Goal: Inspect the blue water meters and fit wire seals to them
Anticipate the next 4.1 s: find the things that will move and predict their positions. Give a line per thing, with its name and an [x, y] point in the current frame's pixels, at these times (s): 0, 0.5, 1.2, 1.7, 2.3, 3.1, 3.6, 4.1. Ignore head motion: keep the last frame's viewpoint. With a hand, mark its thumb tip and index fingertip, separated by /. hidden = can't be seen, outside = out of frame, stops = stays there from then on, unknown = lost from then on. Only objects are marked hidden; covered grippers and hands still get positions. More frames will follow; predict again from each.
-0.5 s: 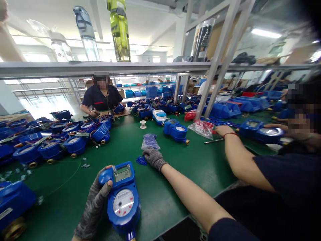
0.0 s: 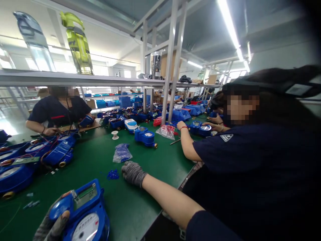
blue water meter: [86, 221] [85, 218] [83, 227] [83, 229] [82, 230] hidden hidden hidden
right hand: [123, 174]/[123, 172] [121, 172]/[124, 170] [100, 200]/[100, 204] [97, 216]/[98, 215] [119, 167]/[114, 166] [126, 175]/[127, 175] stops

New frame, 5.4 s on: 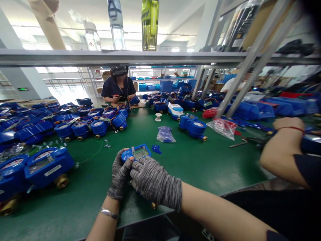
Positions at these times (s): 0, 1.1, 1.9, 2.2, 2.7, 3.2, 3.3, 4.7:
blue water meter: [137, 159] [142, 172] [144, 174] [142, 172] [143, 172] [144, 173] [143, 172] [144, 168]
left hand: [132, 157]/[128, 150] [132, 156]/[128, 147] [141, 153]/[142, 146] [141, 152]/[140, 145] [141, 152]/[139, 145] [144, 153]/[143, 146] [142, 153]/[143, 147] [153, 181]/[133, 161]

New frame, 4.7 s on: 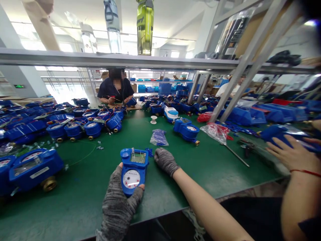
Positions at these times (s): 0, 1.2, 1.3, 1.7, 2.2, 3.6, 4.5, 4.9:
blue water meter: [133, 171] [130, 163] [130, 163] [130, 163] [130, 163] [129, 163] [129, 165] [126, 170]
left hand: [141, 185]/[122, 164] [118, 165]/[122, 158] [118, 165]/[122, 158] [118, 164]/[121, 158] [118, 164]/[121, 158] [117, 164]/[120, 158] [118, 163]/[120, 158] [113, 179]/[112, 165]
right hand: [157, 155]/[157, 156] [194, 141]/[188, 139] [187, 146]/[183, 145] [152, 158]/[150, 158] [152, 166]/[149, 163] [147, 161]/[145, 161] [142, 163]/[144, 167] [137, 158]/[135, 161]

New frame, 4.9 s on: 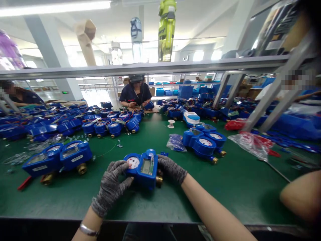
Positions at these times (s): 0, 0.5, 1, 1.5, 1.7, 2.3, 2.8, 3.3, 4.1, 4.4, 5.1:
blue water meter: [142, 168] [111, 160] [102, 157] stops
blue water meter: [200, 144] [200, 144] [198, 155] [196, 167] [195, 173] [150, 182] stops
left hand: [131, 175]/[131, 162] [116, 169]/[105, 160] [109, 165]/[95, 156] [127, 181]/[121, 170] [152, 199]/[147, 180] [158, 202]/[149, 190] stops
right hand: [153, 159]/[151, 162] [177, 149]/[176, 145] unknown

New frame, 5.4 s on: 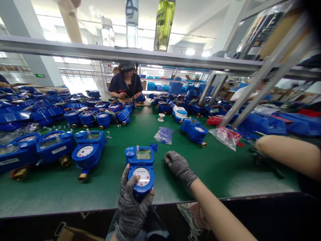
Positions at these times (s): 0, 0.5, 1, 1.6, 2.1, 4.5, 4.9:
left hand: [147, 187]/[138, 178] [147, 188]/[139, 178] [147, 188]/[140, 179] [147, 188]/[139, 179] [148, 187]/[139, 178] [139, 184]/[123, 166] [140, 183]/[126, 166]
right hand: [167, 157]/[166, 158] [153, 167]/[152, 166] [153, 176]/[151, 176] [162, 152]/[162, 149] [160, 154]/[160, 154] [161, 151]/[160, 151] [159, 152]/[158, 154]

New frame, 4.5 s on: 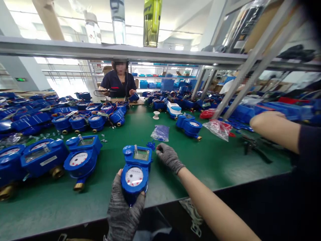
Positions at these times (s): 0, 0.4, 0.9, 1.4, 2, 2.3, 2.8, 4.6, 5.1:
blue water meter: [136, 171] [136, 171] [134, 168] [134, 168] [134, 167] [133, 167] [133, 167] [142, 165] [147, 162]
left hand: [140, 187]/[121, 171] [140, 186]/[125, 170] [136, 183]/[124, 166] [136, 181]/[124, 167] [136, 181]/[124, 168] [135, 181]/[124, 168] [134, 181]/[123, 168] [129, 163]/[131, 155] [139, 150]/[141, 150]
right hand: [159, 150]/[158, 150] [156, 151]/[156, 153] [163, 154]/[162, 152] [166, 153]/[164, 153] [159, 158]/[157, 159] [155, 165]/[153, 165] [155, 167]/[152, 168] [155, 136]/[153, 137] [165, 160]/[163, 160]

